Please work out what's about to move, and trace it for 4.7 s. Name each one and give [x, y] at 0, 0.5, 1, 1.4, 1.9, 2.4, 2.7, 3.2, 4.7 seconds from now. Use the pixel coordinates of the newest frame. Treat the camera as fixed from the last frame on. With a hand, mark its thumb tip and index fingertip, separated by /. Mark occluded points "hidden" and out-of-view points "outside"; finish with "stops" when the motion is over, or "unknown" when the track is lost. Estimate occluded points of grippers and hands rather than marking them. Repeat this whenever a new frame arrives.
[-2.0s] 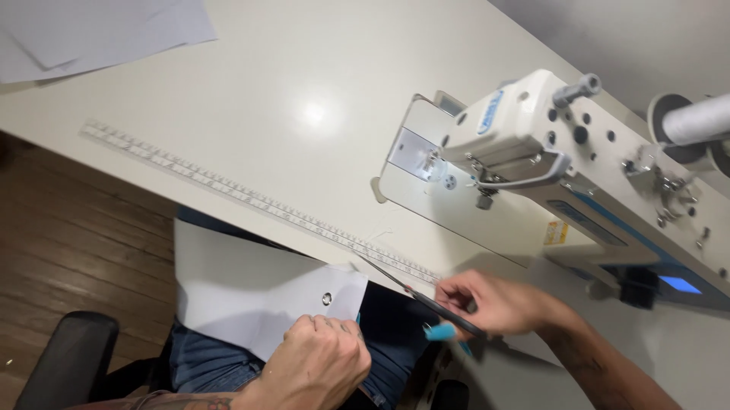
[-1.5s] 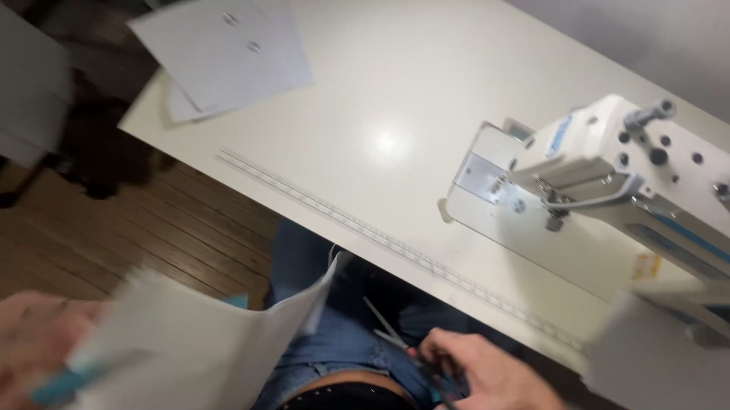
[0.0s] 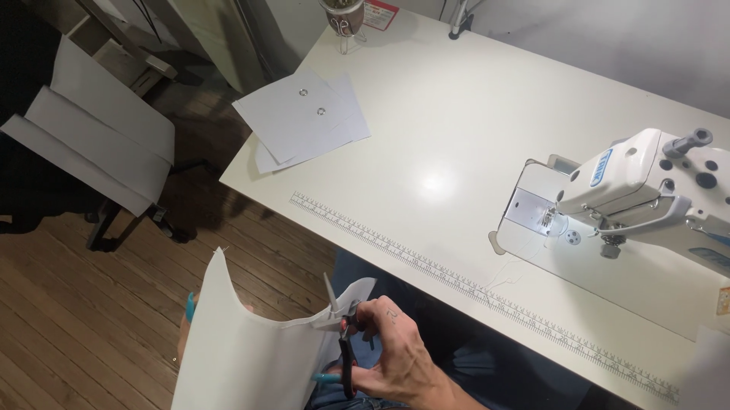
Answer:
red and black handled scissors: [342, 326] [342, 322] [388, 291] [470, 291] [416, 216] [417, 209] stops
long white seamed fabric panel with two eyelets: hidden hidden [259, 351] [269, 315] [265, 278] [354, 361] [322, 407] outside outside
right hand: [325, 371]/[356, 323] [320, 361]/[353, 320] [386, 326]/[387, 311] [465, 320]/[479, 304] [442, 254]/[439, 229] [395, 387]/[402, 377] [385, 400]/[383, 364] outside outside

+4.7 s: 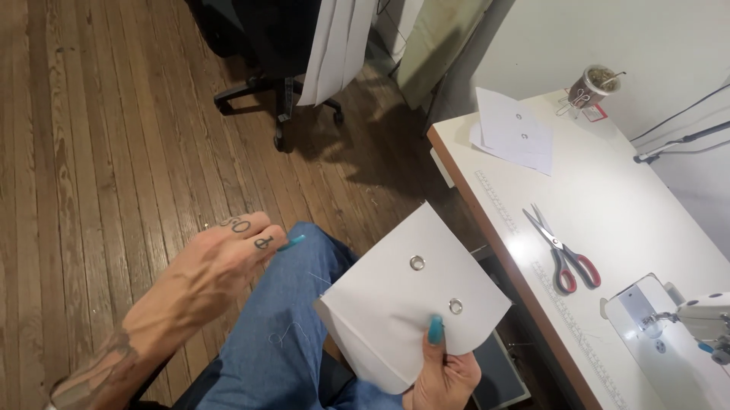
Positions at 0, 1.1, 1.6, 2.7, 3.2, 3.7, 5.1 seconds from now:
red and black handled scissors: [557, 245] [557, 245] [557, 245] [557, 245] [557, 249] [566, 237] [561, 227]
long white seamed fabric panel with two eyelets: [399, 307] [481, 336] [449, 321] [456, 386] outside outside [577, 324]
left hand: [259, 240]/[271, 253] [170, 210]/[188, 147] [436, 336]/[432, 295] [473, 358]/[456, 350] [571, 272]/[595, 270] [577, 336]/[623, 315] [589, 287]/[585, 289]
right hand: [435, 320]/[447, 303] [536, 365]/[548, 351] [505, 340]/[506, 318] outside/[556, 409] outside outside outside

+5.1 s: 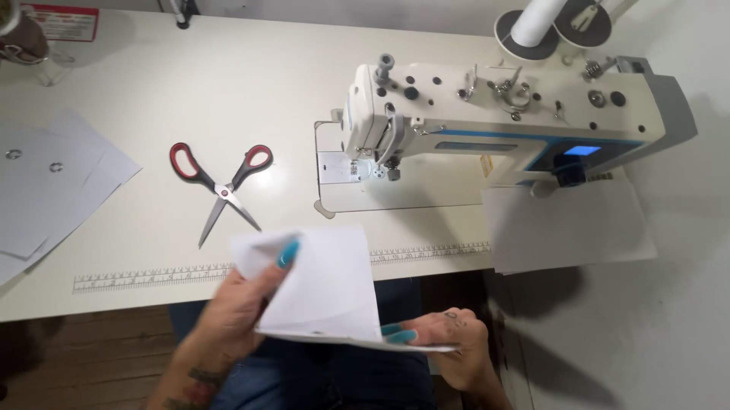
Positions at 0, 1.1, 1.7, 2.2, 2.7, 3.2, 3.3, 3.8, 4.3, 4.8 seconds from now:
long white seamed fabric panel with two eyelets: [319, 290] [304, 180] [312, 175] [310, 170] [311, 171] [310, 153] stops
left hand: [284, 262]/[292, 245] [328, 217]/[339, 173] [323, 204]/[341, 164] [316, 201]/[335, 164] [316, 197]/[334, 164] [336, 200]/[337, 167] [336, 201]/[336, 169] [331, 203]/[334, 173] [329, 195]/[334, 164] [330, 185]/[334, 154]
right hand: [411, 342]/[404, 338] [352, 266]/[360, 238] [349, 255]/[360, 226] [339, 251]/[355, 221] [348, 256]/[359, 224] [404, 219]/[410, 202] [404, 221]/[410, 205] stops

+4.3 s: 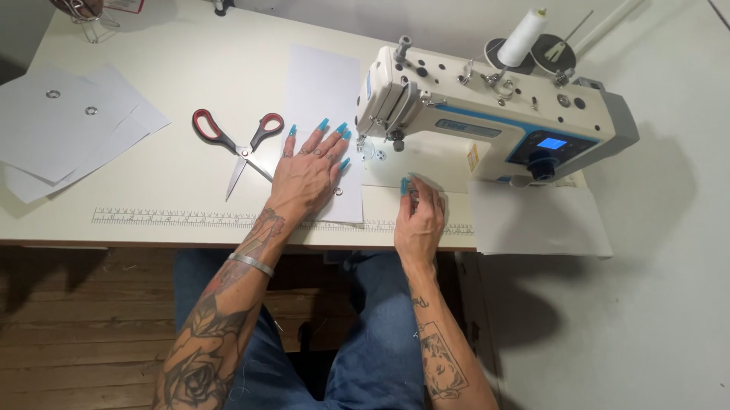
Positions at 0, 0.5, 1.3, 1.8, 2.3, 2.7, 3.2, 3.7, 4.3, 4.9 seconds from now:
red and black handled scissors: [243, 153] [243, 153] [243, 153] [243, 153] [243, 153] [243, 153] [228, 163] [245, 101] [262, 67] [255, 88]
long white seamed fabric panel with two eyelets: [324, 136] [324, 136] [324, 136] [324, 136] [318, 137] [317, 170] [323, 201] [330, 234] [305, 255] [262, 252]
left hand: [340, 164]/[346, 140] [341, 156]/[347, 132] [343, 147]/[347, 125] [341, 144]/[346, 114] [353, 154]/[349, 123] [376, 201]/[357, 164] [283, 188]/[258, 146] [271, 122]/[259, 97] [354, 223]/[340, 176] [302, 227]/[307, 183]
right hand: [409, 189]/[411, 176] [407, 186]/[410, 177] [400, 192]/[403, 176] [391, 212]/[398, 191] [374, 198]/[389, 177] [423, 194]/[435, 187] [407, 224]/[413, 212] [428, 255]/[424, 249] [399, 237]/[392, 236] [290, 89]/[260, 58]

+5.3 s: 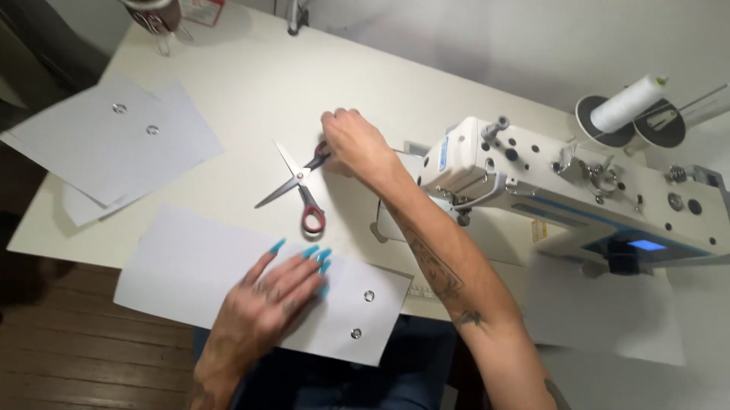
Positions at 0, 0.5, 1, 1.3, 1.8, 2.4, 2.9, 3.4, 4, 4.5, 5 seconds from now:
red and black handled scissors: [301, 177] [289, 178] [311, 204] [420, 287] [383, 289] [430, 255] [425, 247] [425, 247] [422, 240] [429, 245] [437, 266]
long white seamed fabric panel with two eyelets: [262, 285] [262, 281] [271, 296] [269, 295] [273, 299] [264, 291] [261, 301] [267, 303] [260, 299] [252, 285] [244, 281]
left hand: [313, 301]/[321, 276] [291, 327]/[276, 307] [310, 344]/[271, 376] [310, 343]/[266, 371] [319, 342]/[304, 354] [299, 345]/[276, 359] [277, 356]/[272, 340] [270, 365]/[262, 347] [261, 353]/[256, 343] [257, 348]/[244, 323] [245, 339]/[237, 312]
right hand: [336, 146]/[335, 142] [314, 207]/[321, 158] [362, 203]/[358, 199] [431, 327]/[452, 305] [392, 327]/[416, 315] [489, 285]/[458, 278] [309, 319]/[320, 296] [366, 248]/[356, 263] [435, 272]/[443, 243] [461, 300]/[461, 267] [479, 289]/[483, 284]

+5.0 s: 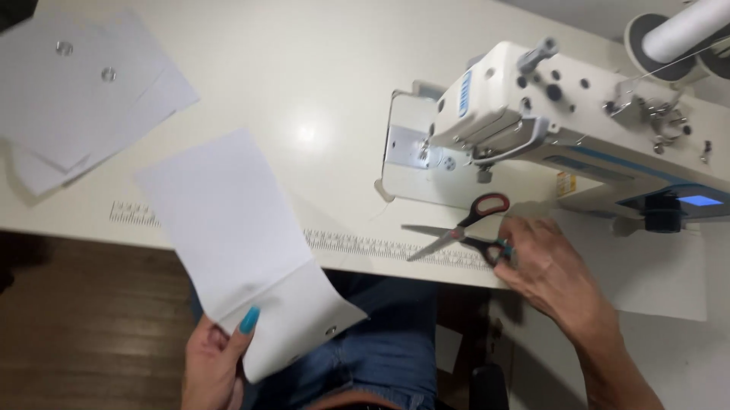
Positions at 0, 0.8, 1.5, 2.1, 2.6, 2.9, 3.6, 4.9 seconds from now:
red and black handled scissors: [457, 233] [474, 290] [367, 298] [488, 261] [503, 260] stops
long white seamed fabric panel with two eyelets: [245, 253] [259, 249] [274, 257] [241, 286] [244, 281] [237, 265] [275, 248] [234, 279]
left hand: [251, 317]/[240, 286] [263, 311]/[251, 280] [283, 324]/[269, 293] [232, 360]/[211, 332] [223, 305]/[209, 257] [206, 290]/[178, 240] [249, 262]/[226, 234] [154, 367]/[172, 380]
right hand: [504, 258]/[509, 253] [499, 329]/[499, 301] [360, 358]/[393, 327] [501, 304]/[508, 282] [458, 328]/[423, 274] [385, 331]/[377, 340] [459, 259]/[462, 257] [376, 220]/[345, 204]

